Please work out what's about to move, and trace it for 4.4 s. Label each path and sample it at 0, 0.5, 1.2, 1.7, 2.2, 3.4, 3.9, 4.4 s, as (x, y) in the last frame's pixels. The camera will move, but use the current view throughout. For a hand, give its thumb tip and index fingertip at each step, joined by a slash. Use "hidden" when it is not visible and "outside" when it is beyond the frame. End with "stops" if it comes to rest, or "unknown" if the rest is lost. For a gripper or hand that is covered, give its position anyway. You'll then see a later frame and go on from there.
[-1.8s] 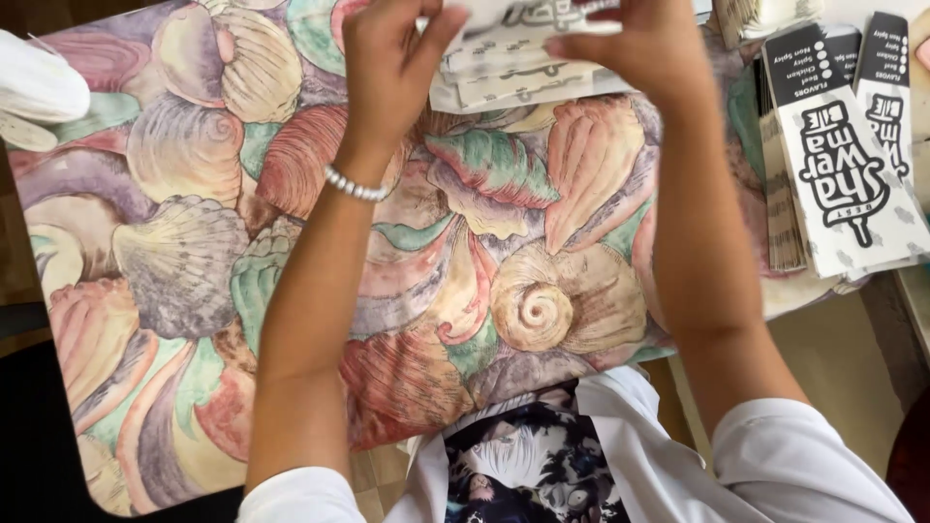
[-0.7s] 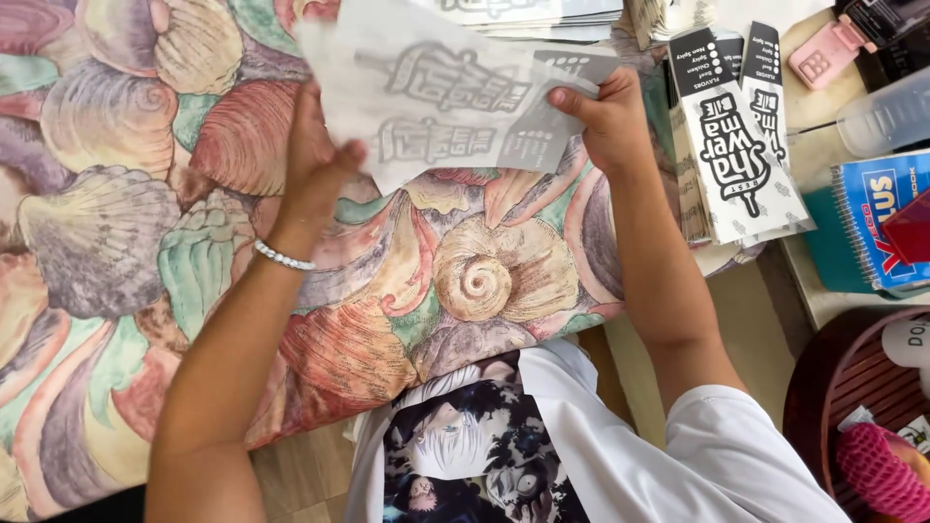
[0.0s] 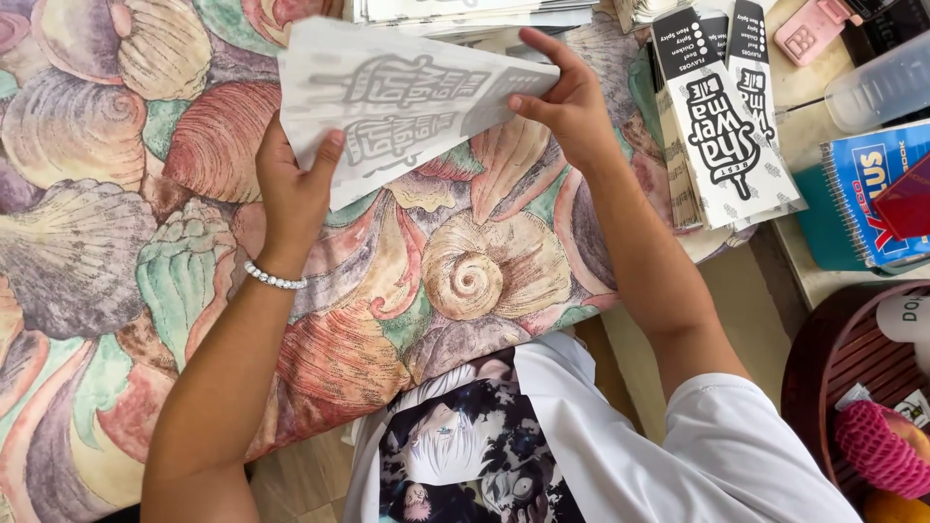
white printed shawarma paper wrapper: (407, 105) (417, 104) (421, 100) (427, 98) (424, 94) (416, 95) (409, 97) (449, 176)
left hand: (341, 132)/(319, 105) (341, 132)/(330, 112) (334, 127)/(327, 106) (344, 132)/(345, 110) (329, 128)/(337, 113) (331, 131)/(339, 125) (333, 134)/(344, 128) (364, 246)/(355, 211)
right hand: (509, 107)/(521, 34) (510, 90)/(522, 46) (516, 84)/(525, 53) (513, 90)/(525, 56) (511, 94)/(526, 58) (503, 99)/(518, 60) unknown

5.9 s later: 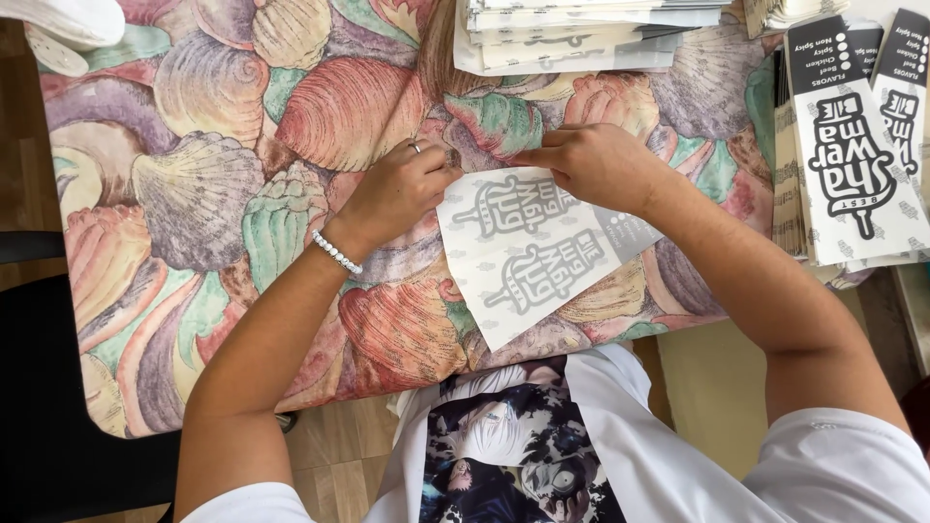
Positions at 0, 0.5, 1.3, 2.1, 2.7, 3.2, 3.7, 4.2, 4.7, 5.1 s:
left hand: (452, 178)/(455, 178) (454, 182)/(461, 185) (418, 193)/(436, 183) (469, 211)/(483, 175) (470, 212)/(485, 172) (480, 204)/(510, 175) (490, 193)/(533, 165) (491, 200)/(529, 166) (463, 201)/(483, 171) (477, 198)/(505, 174)
right hand: (552, 162)/(523, 161) (544, 172)/(530, 178) (550, 168)/(491, 167) (619, 155)/(567, 164) (626, 159)/(577, 163) (615, 165)/(573, 165) (600, 168)/(597, 166) (680, 141)/(670, 150) (583, 170)/(570, 174) (527, 191)/(526, 190)

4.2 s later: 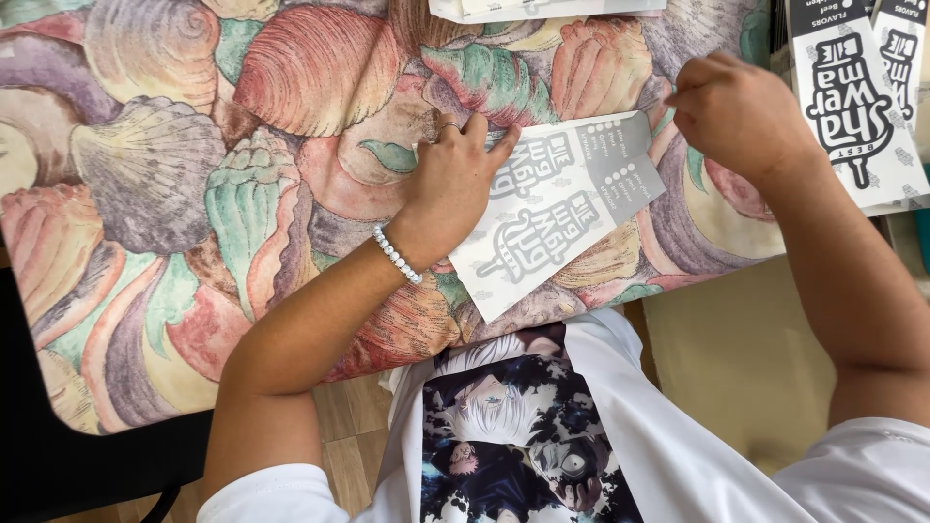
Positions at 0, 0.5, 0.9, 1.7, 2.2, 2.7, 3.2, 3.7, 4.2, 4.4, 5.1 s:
white printed shawarma paper wrapper: (549, 206) (536, 207) (532, 214) (524, 212) (528, 209) (545, 212) (565, 96) (582, 87) (554, 132) (543, 130) (582, 147)
left hand: (477, 165)/(516, 127) (447, 167)/(467, 134) (462, 164)/(491, 137) (447, 173)/(464, 147) (548, 181)/(535, 111) (526, 152)/(541, 151) (495, 106)/(495, 91) (419, 165)/(431, 80) (448, 125)/(446, 114) (444, 129)/(445, 120) (473, 203)/(483, 199)
right hand: (675, 95)/(663, 105) (574, 130)/(559, 134) (515, 154)/(513, 154) (513, 150)/(510, 155) (619, 123)/(592, 121) (708, 87)/(693, 77) (678, 124)/(639, 63) (660, 47)/(724, 63) (549, 69)/(553, 65) (550, 105)/(544, 121) (530, 221)/(522, 216)

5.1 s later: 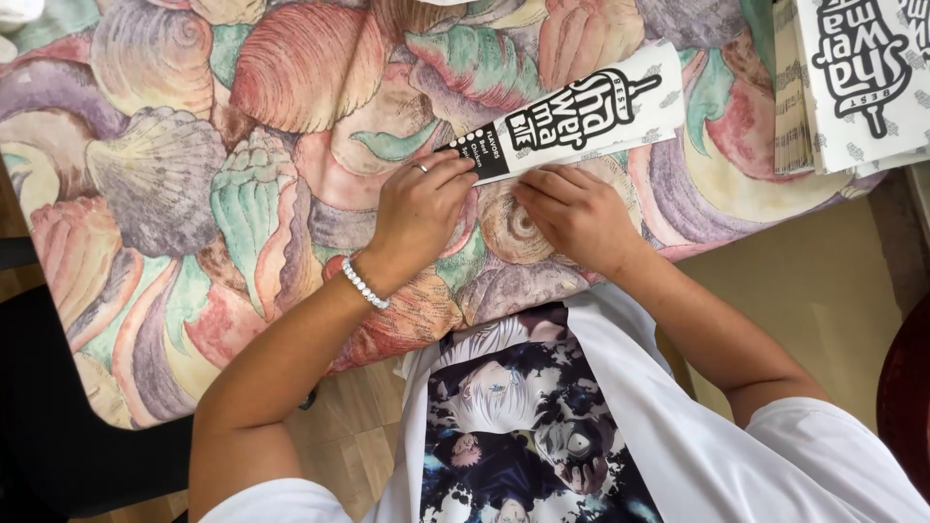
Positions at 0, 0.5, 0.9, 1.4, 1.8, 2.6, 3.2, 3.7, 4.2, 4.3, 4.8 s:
left hand: (464, 183)/(474, 178) (468, 188)/(476, 183) (467, 189)/(479, 187) (464, 187)/(476, 187) (451, 190)/(473, 180) (462, 187)/(470, 180) (455, 183)/(470, 177) (452, 188)/(474, 163) (460, 201)/(501, 169) (463, 205)/(503, 169) (461, 186)/(501, 170)
right hand: (521, 196)/(514, 192) (534, 166)/(532, 172) (534, 167)/(534, 173) (571, 162)/(567, 165) (606, 151)/(588, 150) (566, 160)/(553, 159) (617, 143)/(603, 145) (537, 170)/(529, 172) (617, 145)/(607, 145) (609, 149)/(601, 147) (492, 144)/(484, 122)

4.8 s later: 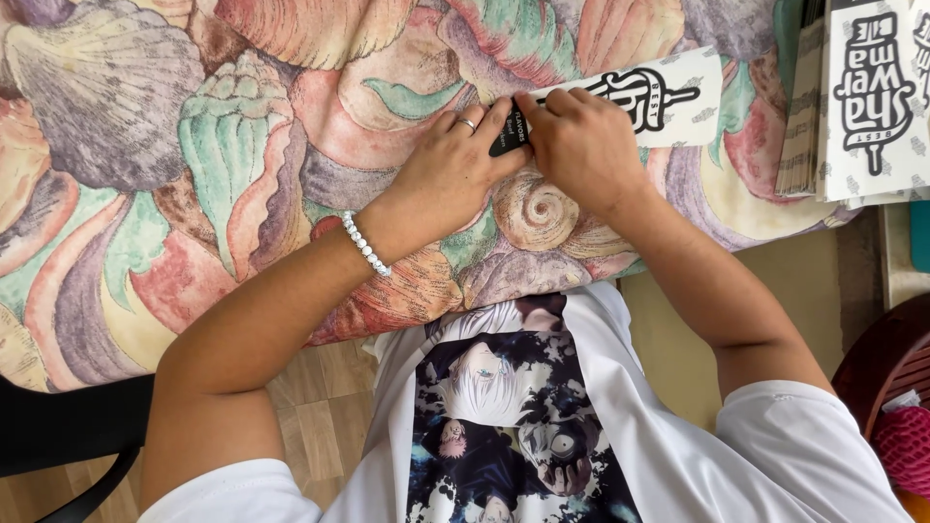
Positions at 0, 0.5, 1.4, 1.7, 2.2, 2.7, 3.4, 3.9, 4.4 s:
white printed shawarma paper wrapper: (610, 105) (604, 108) (585, 115) (615, 103) (596, 111) (594, 109) (574, 97) (585, 147) (574, 144)
left hand: (485, 161)/(529, 150) (491, 167)/(526, 150) (485, 160)/(501, 154) (493, 166)/(506, 157) (497, 144)/(494, 157) (504, 127)/(510, 103) (483, 84)/(477, 105) (466, 106)/(461, 168) (451, 118)/(487, 118)
right hand: (523, 121)/(518, 96) (706, 52)/(717, 80) (659, 131)/(617, 125) (545, 122)/(524, 100) (671, 72)/(659, 48) (535, 150)/(543, 85) (797, 91)/(787, 103) (626, 134)/(626, 148) (564, 173)/(610, 83)

